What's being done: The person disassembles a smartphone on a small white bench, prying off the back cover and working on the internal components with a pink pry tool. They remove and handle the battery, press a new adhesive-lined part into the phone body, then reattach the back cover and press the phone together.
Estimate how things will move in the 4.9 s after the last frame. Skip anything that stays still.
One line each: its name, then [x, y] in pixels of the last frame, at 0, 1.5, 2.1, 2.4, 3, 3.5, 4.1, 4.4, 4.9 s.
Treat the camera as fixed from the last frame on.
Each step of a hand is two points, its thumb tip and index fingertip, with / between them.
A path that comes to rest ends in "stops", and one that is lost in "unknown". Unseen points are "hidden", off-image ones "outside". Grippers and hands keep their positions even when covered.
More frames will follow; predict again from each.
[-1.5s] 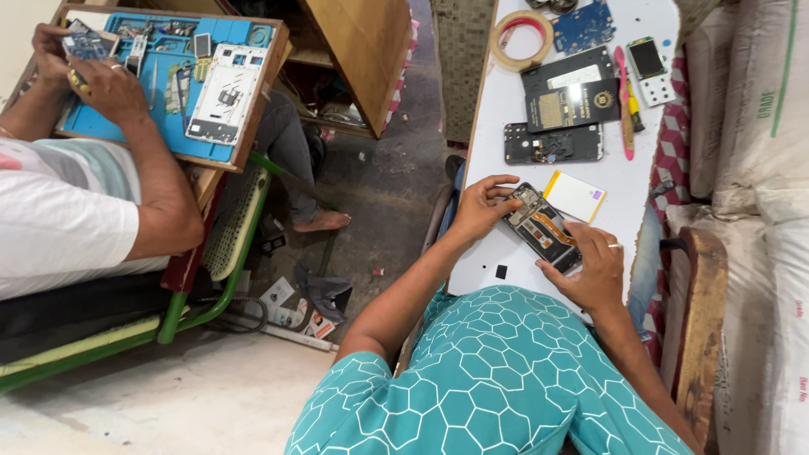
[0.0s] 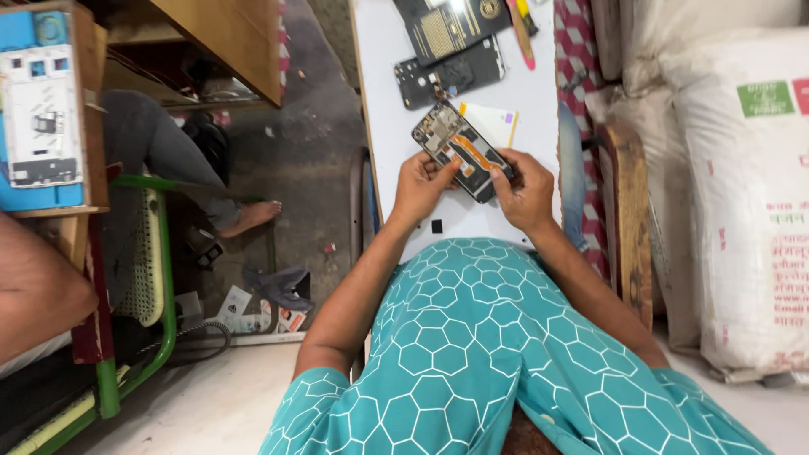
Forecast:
right hand: [495, 170]/[500, 154] [480, 175]/[456, 145] [477, 169]/[456, 143] [480, 166]/[457, 140] [483, 169]/[458, 141] [480, 171]/[459, 147] [475, 169]/[458, 150] [474, 166]/[458, 146] [474, 159]/[456, 138]

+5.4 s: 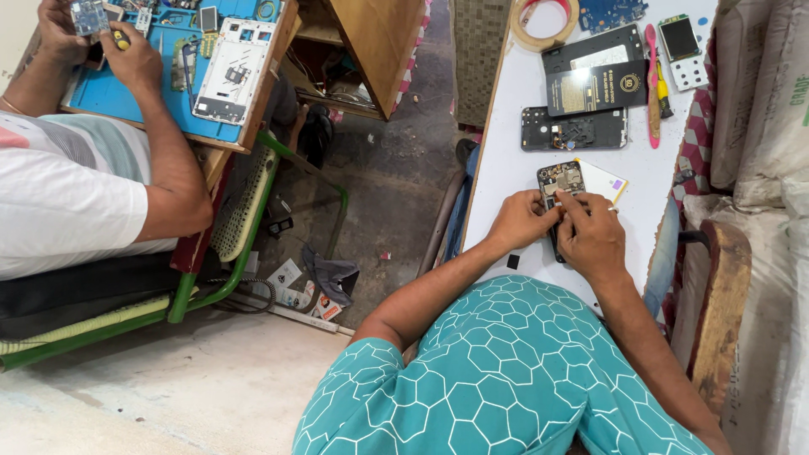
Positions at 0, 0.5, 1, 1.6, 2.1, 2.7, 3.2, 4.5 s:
right hand: [568, 218]/[559, 193] [562, 218]/[553, 193] [564, 218]/[558, 191] [564, 221]/[564, 195] [568, 229]/[567, 202] [569, 227]/[563, 198] [565, 227]/[556, 201] [583, 215]/[586, 196]

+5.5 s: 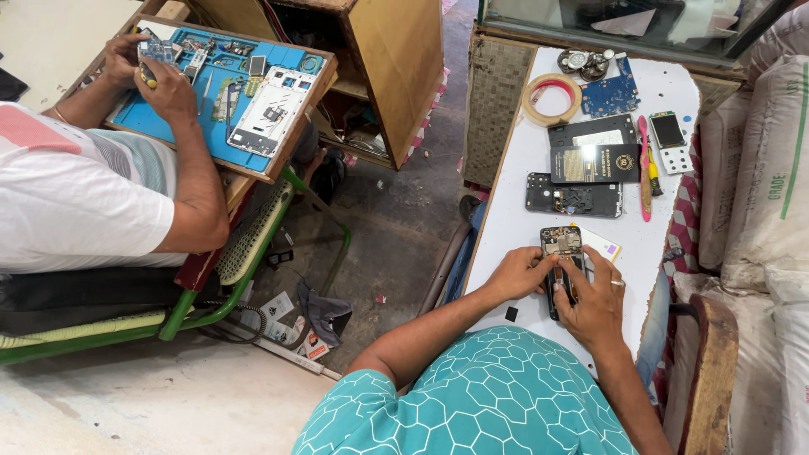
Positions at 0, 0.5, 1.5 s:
left hand: [557, 257]/[551, 268] [563, 272]/[549, 273] [561, 275]/[552, 275]

